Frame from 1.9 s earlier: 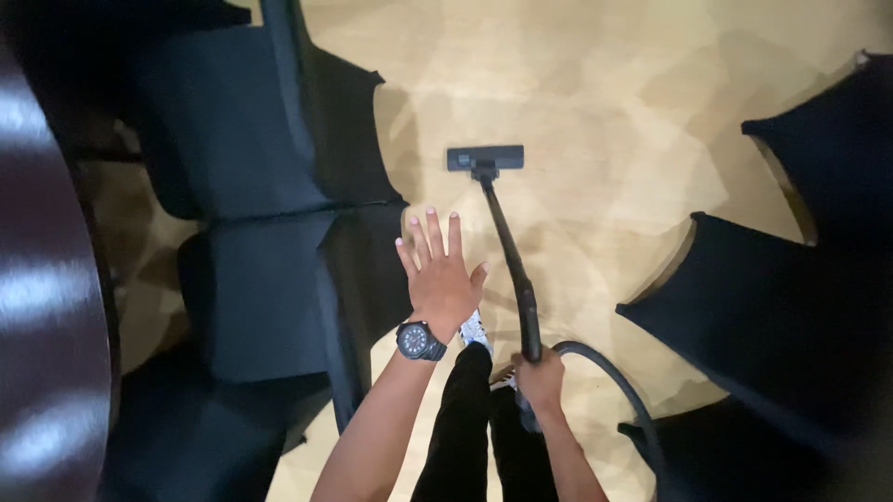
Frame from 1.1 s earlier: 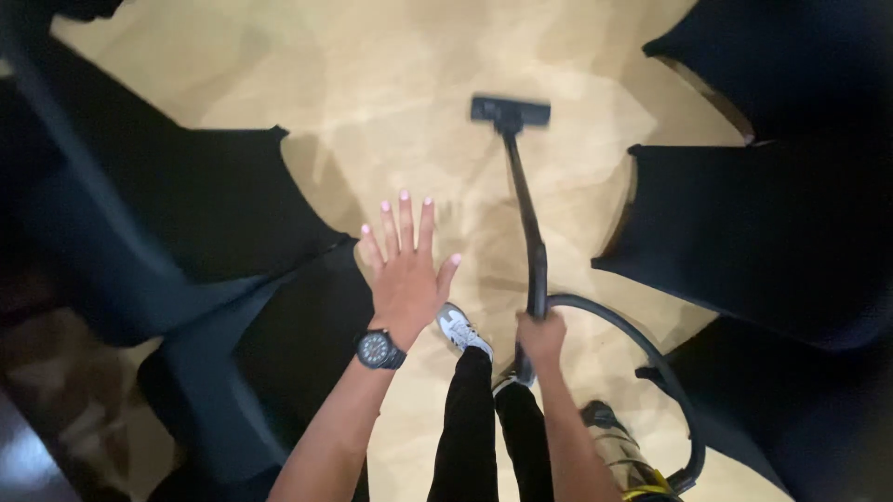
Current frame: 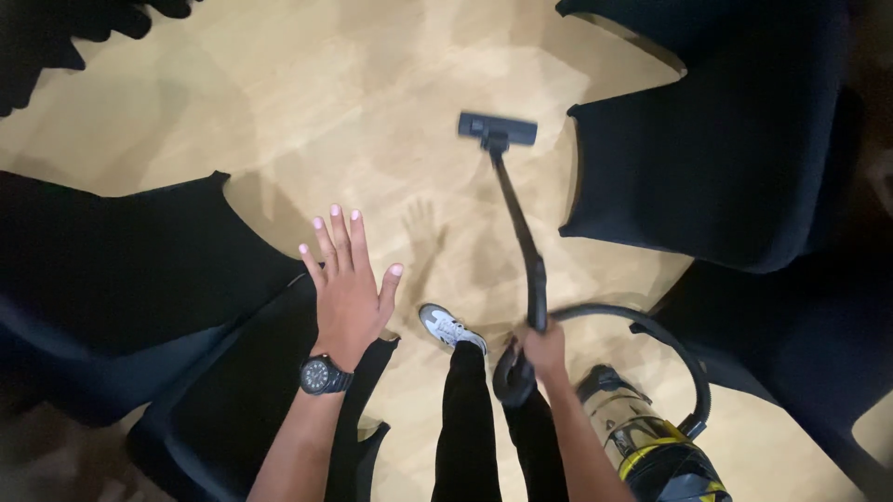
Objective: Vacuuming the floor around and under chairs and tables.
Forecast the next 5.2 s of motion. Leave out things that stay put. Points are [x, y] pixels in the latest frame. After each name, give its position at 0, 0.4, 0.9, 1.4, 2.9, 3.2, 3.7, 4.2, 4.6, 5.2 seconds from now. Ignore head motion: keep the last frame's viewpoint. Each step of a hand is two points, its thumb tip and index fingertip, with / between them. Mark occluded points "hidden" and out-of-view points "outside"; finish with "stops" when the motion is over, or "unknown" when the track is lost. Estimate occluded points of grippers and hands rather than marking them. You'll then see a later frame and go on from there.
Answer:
black vacuum wand with floor nozzle and hose: [527, 244] [519, 96] [448, 247] [386, 120] [461, 347] [413, 323] [473, 405] [426, 361] [436, 365] [406, 323]
left hand: [399, 264]/[351, 215] [382, 243]/[331, 198] [352, 269]/[268, 206] [348, 266]/[261, 201] [380, 487]/[336, 462] outside outside/[291, 501] outside/[316, 499] outside/[324, 501] [333, 497]/[335, 495]
right hand: [519, 325]/[521, 330] [510, 154]/[515, 160] [478, 331]/[485, 334] [407, 187]/[418, 190] [506, 410]/[514, 409] [455, 371]/[465, 365] [521, 461]/[530, 454] [474, 412]/[486, 404] [478, 425]/[489, 421] [444, 381]/[455, 379]

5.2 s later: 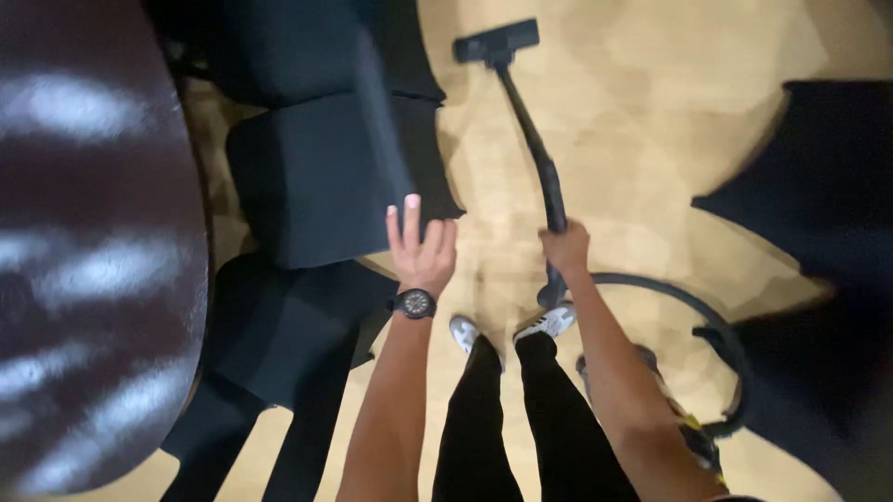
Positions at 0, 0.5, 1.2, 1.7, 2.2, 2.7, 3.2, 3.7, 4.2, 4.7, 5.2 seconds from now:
black vacuum wand with floor nozzle and hose: [541, 158] [653, 191] [592, 364] [676, 383] [521, 400] [450, 377] [405, 349] [485, 410] [487, 428] [467, 484] outside
left hand: [448, 223]/[449, 224] [435, 232]/[442, 228] [470, 380]/[459, 344] [405, 501]/[386, 475] outside [311, 482]/[294, 458] [330, 483]/[283, 459] [327, 487]/[278, 464] outside outside outside
right hand: [543, 231]/[552, 237] [620, 252]/[619, 260] [561, 410]/[556, 418] [634, 386]/[630, 387] [545, 452]/[548, 453] [465, 430]/[470, 430] [428, 392]/[438, 387] [499, 471]/[507, 467] [501, 477]/[506, 480] outside outside

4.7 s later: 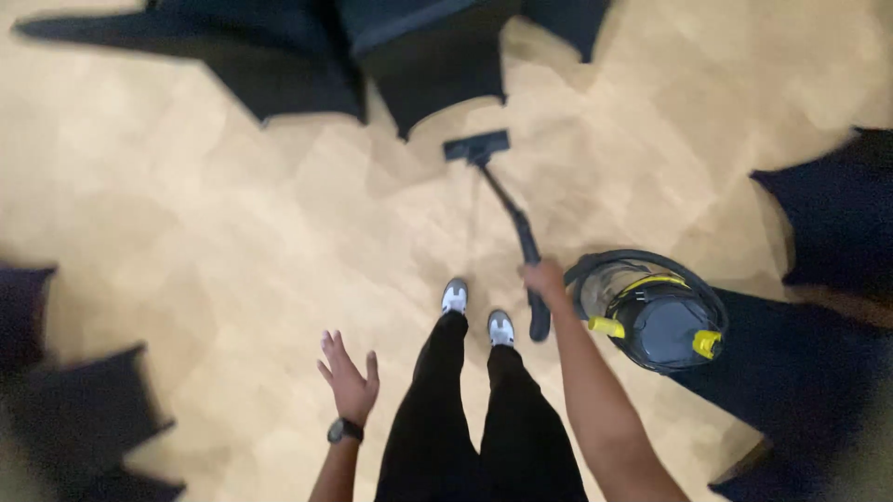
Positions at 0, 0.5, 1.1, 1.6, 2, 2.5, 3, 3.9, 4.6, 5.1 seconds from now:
black vacuum wand with floor nozzle and hose: [518, 218] [492, 269] [368, 317] [213, 392] [84, 413] outside outside [24, 178] [85, 137] [81, 84]
yellow and steel vacuum canister: [653, 315] [653, 315] [653, 315] [635, 341] [590, 359] hidden hidden hidden hidden [344, 251]
left hand: [372, 352]/[334, 333] [349, 438]/[299, 442] outside outside outside outside outside outside outside outside
right hand: [522, 270]/[528, 277] [520, 319]/[527, 320] [437, 370]/[445, 364] [287, 433]/[300, 424] [165, 448]/[178, 441] [20, 350]/[37, 346] outside [26, 228]/[41, 232] [67, 184]/[76, 188] [64, 121]/[69, 124]

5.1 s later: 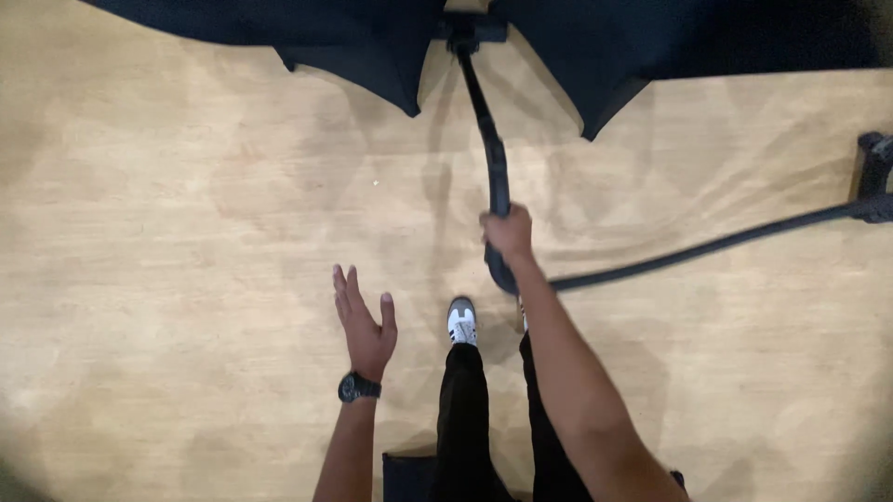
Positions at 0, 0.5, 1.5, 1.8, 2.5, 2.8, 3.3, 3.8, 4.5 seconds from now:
black vacuum wand with floor nozzle and hose: [493, 142] [517, 242] [545, 254] [535, 192] [576, 304] [656, 297] [696, 262] [712, 246] [700, 229]
yellow and steel vacuum canister: [876, 174] outside stops
left hand: [388, 295]/[352, 268] [414, 281]/[383, 248] [451, 268]/[426, 231] [447, 267]/[422, 230] [444, 273]/[422, 230] [529, 281]/[527, 235] [697, 250]/[742, 200] [821, 159]/outside outside
right hand: [483, 219]/[486, 224] [510, 337]/[515, 334] [536, 364]/[544, 352] [528, 278]/[538, 278] [559, 391]/[563, 393] [611, 352]/[614, 360] [656, 328]/[655, 333] [670, 306]/[665, 309] [655, 309]/[652, 314]

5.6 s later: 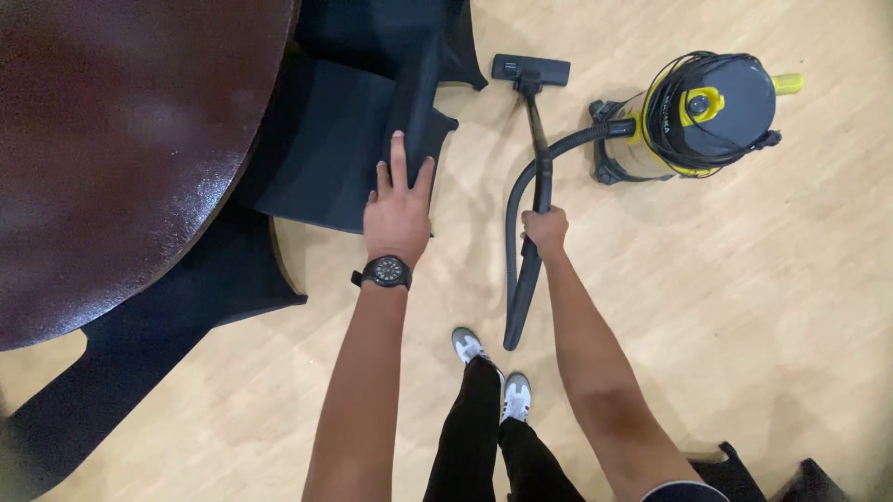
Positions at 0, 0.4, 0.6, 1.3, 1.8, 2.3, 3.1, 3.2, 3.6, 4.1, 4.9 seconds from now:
black vacuum wand with floor nozzle and hose: [541, 160] [515, 243] [530, 259] [482, 163] [479, 183] [463, 144] [494, 202] [481, 174] [478, 138] [499, 211] [511, 321]
left hand: [411, 200]/[426, 159] [413, 218]/[422, 199] [379, 260]/[387, 240] [359, 245]/[352, 194] [384, 232]/[324, 167] [382, 208]/[316, 160] [371, 212]/[316, 164] [372, 212]/[318, 166] [373, 214]/[320, 169] [372, 217]/[323, 171] [390, 205]/[337, 151]
right hand: [526, 217]/[529, 223] [510, 314]/[515, 317] [530, 327]/[534, 329] [521, 212]/[528, 216] [514, 248]/[521, 254] [490, 206]/[500, 207] [521, 281]/[528, 284] [504, 244]/[511, 247] [491, 197]/[500, 203] [509, 273]/[519, 276] [520, 393]/[524, 399]

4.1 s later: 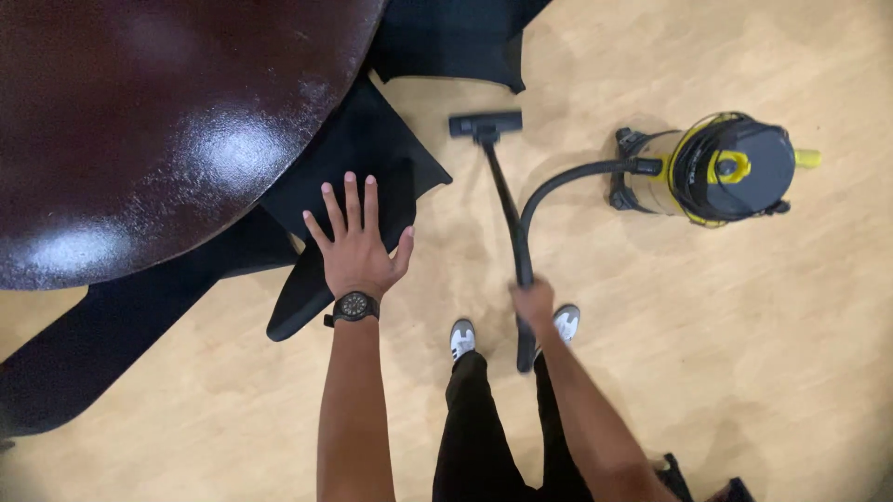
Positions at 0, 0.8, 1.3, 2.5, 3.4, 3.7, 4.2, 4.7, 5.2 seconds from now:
black vacuum wand with floor nozzle and hose: [512, 223] [504, 328] [488, 312] [310, 459] [262, 436] [217, 477] [258, 488] [188, 501] [59, 475]
left hand: [406, 227]/[369, 177] [428, 222]/[390, 167] [332, 463]/[300, 446] outside outside outside outside outside outside
right hand: [511, 284]/[519, 288] [500, 394]/[503, 399] [479, 360]/[480, 365] outside [269, 489]/[277, 486] outside outside outside outside

